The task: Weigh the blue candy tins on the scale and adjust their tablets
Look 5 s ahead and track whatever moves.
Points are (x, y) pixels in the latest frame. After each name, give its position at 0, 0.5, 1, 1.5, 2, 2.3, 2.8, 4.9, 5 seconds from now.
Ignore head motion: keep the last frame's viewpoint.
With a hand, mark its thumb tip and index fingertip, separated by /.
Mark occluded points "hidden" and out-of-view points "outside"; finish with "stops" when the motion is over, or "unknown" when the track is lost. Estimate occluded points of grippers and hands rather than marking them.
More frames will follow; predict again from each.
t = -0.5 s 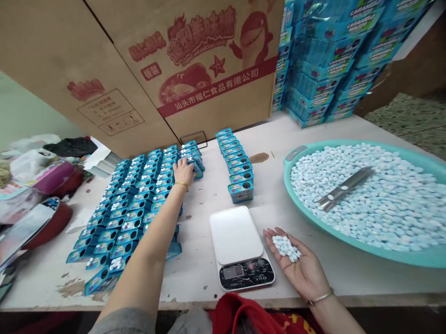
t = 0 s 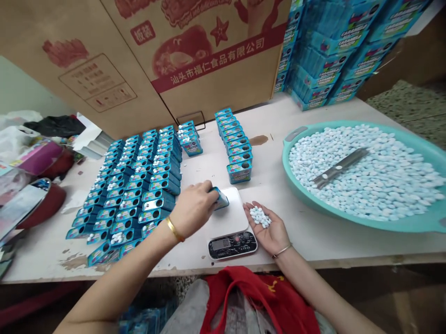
blue candy tin: (219, 199) (207, 212) (207, 212) (207, 212) (290, 149) (337, 123) (327, 128) (208, 210) (208, 210)
handful of pale blue tablets: (260, 216) (261, 224) (269, 248) (253, 240) (311, 170) (357, 148) (344, 152) hidden hidden
long metal scoop: (341, 168) (341, 168) (341, 168) (341, 168) (341, 168) (341, 168) (341, 168) (339, 178) (337, 172)
left hand: (219, 203)/(212, 202) (235, 232)/(234, 217) (268, 252)/(270, 247) (229, 237)/(209, 216) (285, 160)/(284, 145) (343, 140)/(351, 139) (331, 144)/(344, 141) (182, 235)/(181, 225) (184, 233)/(183, 224)
right hand: (260, 208)/(256, 203) (261, 216)/(255, 210) (263, 237)/(255, 230) (254, 229)/(247, 223) (321, 158)/(316, 151) (364, 135)/(367, 131) (350, 135)/(351, 133) (345, 169)/(358, 186) (306, 183)/(312, 187)

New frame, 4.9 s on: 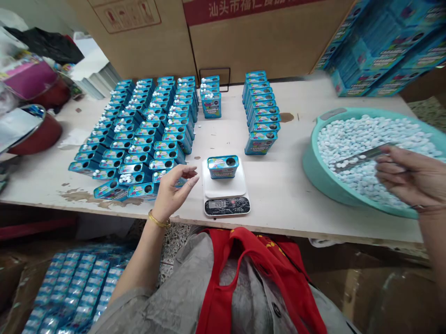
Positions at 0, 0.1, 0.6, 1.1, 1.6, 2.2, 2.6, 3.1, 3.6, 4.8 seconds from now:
blue candy tin: (223, 167) (223, 167) (223, 167) (223, 167) (223, 167) (223, 167) (231, 159) (255, 147) stops
blue candy tin: (211, 106) (211, 106) (211, 106) (211, 106) (211, 106) (211, 106) (211, 106) (211, 106) (209, 100) (228, 167)
left hand: (198, 179)/(197, 170) (199, 178)/(200, 171) (199, 178)/(200, 171) (200, 182)/(202, 175) (194, 184)/(195, 177) (199, 182)/(200, 176) (233, 165)/(233, 150) (258, 138)/(258, 121) (212, 99)/(213, 101) (196, 154)/(192, 152)
right hand: (381, 144)/(385, 163) (340, 150)/(343, 155) (229, 155)/(230, 158) (226, 164)/(223, 159) (258, 165)/(259, 171) (222, 152)/(228, 157) (257, 167)/(251, 176) (270, 181)/(261, 189) (270, 182)/(265, 185) (271, 198)/(269, 194)

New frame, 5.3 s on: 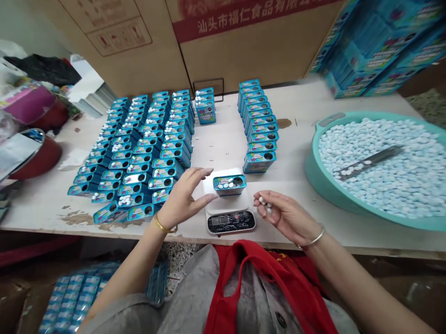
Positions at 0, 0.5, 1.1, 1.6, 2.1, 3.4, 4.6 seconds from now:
blue candy tin: (229, 185) (238, 179) (237, 175) (233, 180) (227, 180) stops
handful of pale blue tablets: (266, 204) (256, 193) (257, 192) (254, 196) (264, 196) (277, 213) (257, 201)
left hand: (217, 196)/(215, 172) (236, 189)/(252, 183) (234, 187)/(252, 188) (233, 191)/(248, 189) (228, 188)/(226, 174) (213, 191)/(207, 174) (219, 190)/(230, 182)
right hand: (260, 193)/(256, 197) (259, 180)/(254, 180) (255, 179)/(256, 182) (251, 181)/(251, 183) (263, 184)/(258, 183) (275, 201)/(268, 198) (254, 187)/(251, 188)

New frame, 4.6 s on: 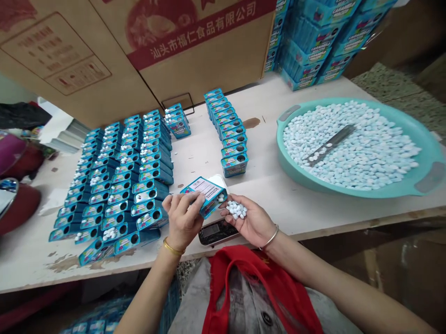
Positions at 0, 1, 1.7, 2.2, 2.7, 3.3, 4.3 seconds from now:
blue candy tin: (204, 195) (213, 196) (236, 171) (238, 167) (238, 164) (237, 159) (241, 160)
handful of pale blue tablets: (236, 210) (240, 212) (264, 207) (255, 195) (257, 195) (257, 195) (259, 199)
left hand: (199, 206)/(206, 197) (208, 204)/(206, 194) (230, 180)/(230, 158) (230, 175)/(237, 151) (230, 173)/(237, 148) (231, 169)/(237, 144) (235, 159)/(225, 132)
right hand: (231, 196)/(228, 198) (231, 203)/(228, 203) (257, 196)/(253, 195) (249, 184)/(245, 183) (250, 185)/(247, 184) (251, 185)/(247, 184) (252, 189)/(249, 187)

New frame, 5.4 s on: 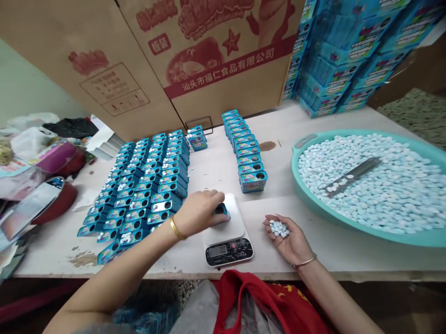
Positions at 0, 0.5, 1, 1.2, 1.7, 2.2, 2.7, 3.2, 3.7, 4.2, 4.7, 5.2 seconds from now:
blue candy tin: (220, 212) (216, 215) (216, 215) (216, 215) (215, 216) (242, 204) (236, 204) (227, 211) (225, 211) (216, 210) (218, 214) (218, 214)
handful of pale blue tablets: (279, 228) (279, 228) (279, 230) (268, 237) (247, 241) (267, 221) (263, 216) (254, 221) (251, 220) (286, 228) (315, 252) (307, 267)
right hand: (275, 216)/(269, 216) (275, 216)/(269, 216) (275, 218)/(269, 219) (264, 219)/(255, 223) (243, 226)/(237, 227) (261, 205)/(257, 201) (260, 202)/(258, 201) (250, 206)/(247, 206) (248, 206)/(245, 206) (282, 214)/(278, 212) (314, 239)/(307, 232) (298, 250)/(292, 244)

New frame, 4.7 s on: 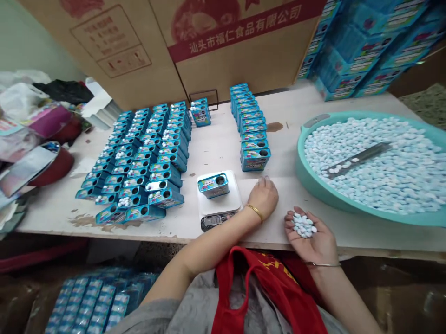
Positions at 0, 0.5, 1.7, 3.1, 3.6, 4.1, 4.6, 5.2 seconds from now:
blue candy tin: (213, 186) (213, 186) (213, 186) (254, 172) (250, 168) stops
blue candy tin: (201, 115) (201, 115) (201, 115) (201, 115) (201, 115) (198, 118) (220, 183) (213, 186)
handful of pale blue tablets: (304, 225) (294, 236) (264, 213) (268, 214) (276, 212) (275, 209) (275, 223) (273, 238)
left hand: (272, 191)/(272, 186) (291, 240)/(289, 234) (251, 211)/(258, 202) (253, 176)/(254, 163) (218, 120)/(213, 109) (201, 116)/(201, 118) (221, 183)/(218, 180) (274, 252)/(271, 248)
right hand: (305, 214)/(299, 208) (288, 223)/(283, 216) (266, 201)/(260, 196) (268, 203)/(266, 200) (271, 202)/(273, 198) (276, 199)/(275, 195) (275, 212)/(270, 207) (266, 228)/(261, 221)

